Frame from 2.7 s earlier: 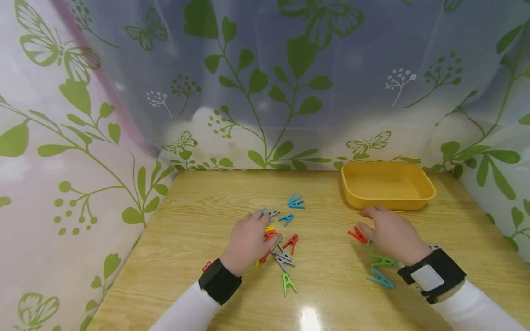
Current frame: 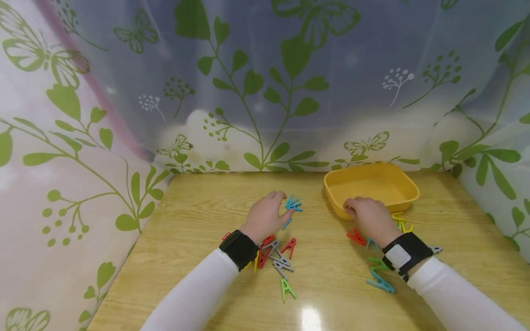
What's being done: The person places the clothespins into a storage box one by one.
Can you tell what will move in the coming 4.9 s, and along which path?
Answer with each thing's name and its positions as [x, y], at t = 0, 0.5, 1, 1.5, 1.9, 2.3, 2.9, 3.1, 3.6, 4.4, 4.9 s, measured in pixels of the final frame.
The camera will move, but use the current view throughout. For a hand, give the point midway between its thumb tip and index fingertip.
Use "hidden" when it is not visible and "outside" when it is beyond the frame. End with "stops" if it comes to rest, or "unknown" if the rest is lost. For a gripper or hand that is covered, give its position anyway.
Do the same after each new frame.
yellow plastic storage box: [371, 189] [363, 192] [355, 194] [347, 198] [343, 200] [341, 202] [341, 203] [341, 204] [339, 205] [337, 209] [334, 212]
left hand: [289, 203] [297, 200] [303, 196] [304, 194] [304, 196] [302, 200] [301, 205] [301, 207] [300, 211] [301, 222] [302, 229]
right hand: [341, 208] [336, 214] [333, 218] [331, 224] [331, 227] [330, 230] [331, 232] [331, 232] [332, 234] [336, 241] [341, 243]

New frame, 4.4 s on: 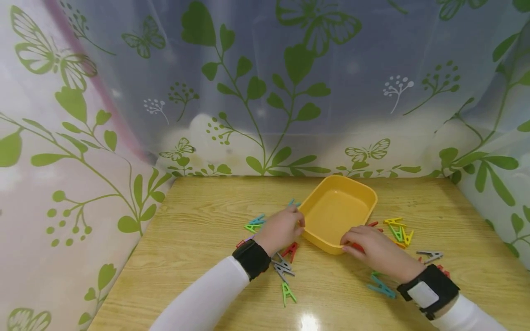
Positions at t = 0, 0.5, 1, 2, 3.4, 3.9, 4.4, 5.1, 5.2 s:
yellow plastic storage box: [338, 213] [335, 216] [332, 220] [328, 227] [328, 230] [328, 230] [328, 231] [327, 235] [327, 236]
left hand: [302, 226] [303, 233] [304, 243] [307, 260] [293, 225] [295, 227] [295, 229] [294, 233] [294, 235]
right hand: [337, 246] [341, 248] [344, 254] [346, 260] [348, 212] [351, 213] [350, 216] [350, 220] [350, 221]

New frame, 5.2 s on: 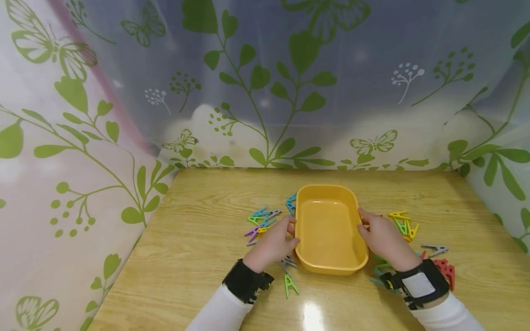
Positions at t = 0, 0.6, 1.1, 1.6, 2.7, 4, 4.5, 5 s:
right hand: [354, 214] [353, 216] [352, 219] [352, 220] [372, 201] [380, 220] stops

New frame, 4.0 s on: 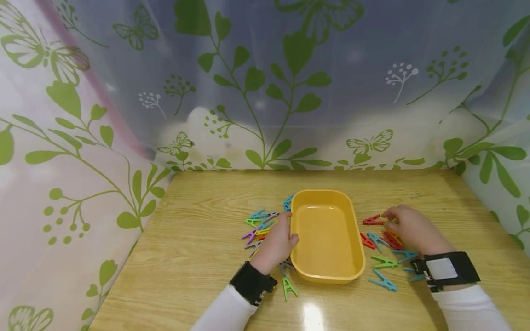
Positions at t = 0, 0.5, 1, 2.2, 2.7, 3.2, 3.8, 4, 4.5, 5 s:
red clothespin: [373, 221] [373, 220] [373, 221] [355, 209] [330, 239] [326, 256] [325, 262] [325, 262] [328, 266] [328, 266]
right hand: [378, 220] [378, 222] [377, 223] [361, 214] [336, 238] [330, 252] [331, 256] [331, 256] [344, 226] [396, 213]

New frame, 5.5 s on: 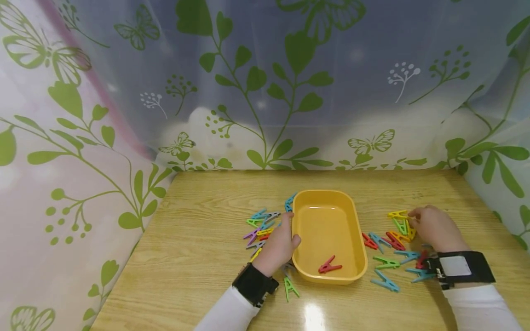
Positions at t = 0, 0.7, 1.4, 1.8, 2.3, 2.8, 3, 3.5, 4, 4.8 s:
yellow clothespin: [397, 214] [401, 214] [402, 214] [399, 213] [400, 213] [378, 202] [362, 210] [332, 247] [329, 258] [324, 255]
right hand: [404, 217] [406, 221] [404, 222] [403, 222] [403, 221] [381, 213] [365, 220] [341, 248] [337, 257] [343, 233]

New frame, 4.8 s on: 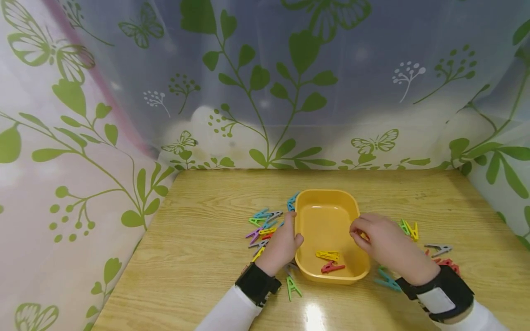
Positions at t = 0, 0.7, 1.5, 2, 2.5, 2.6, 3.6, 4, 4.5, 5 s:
light blue clothespin: [381, 240] [381, 240] [378, 238] [380, 225] [350, 231] [341, 240] [327, 260] stops
right hand: [346, 233] [370, 229] [378, 244] [383, 233] [354, 239] [346, 245] [334, 260] [334, 260] [339, 237] [363, 228]

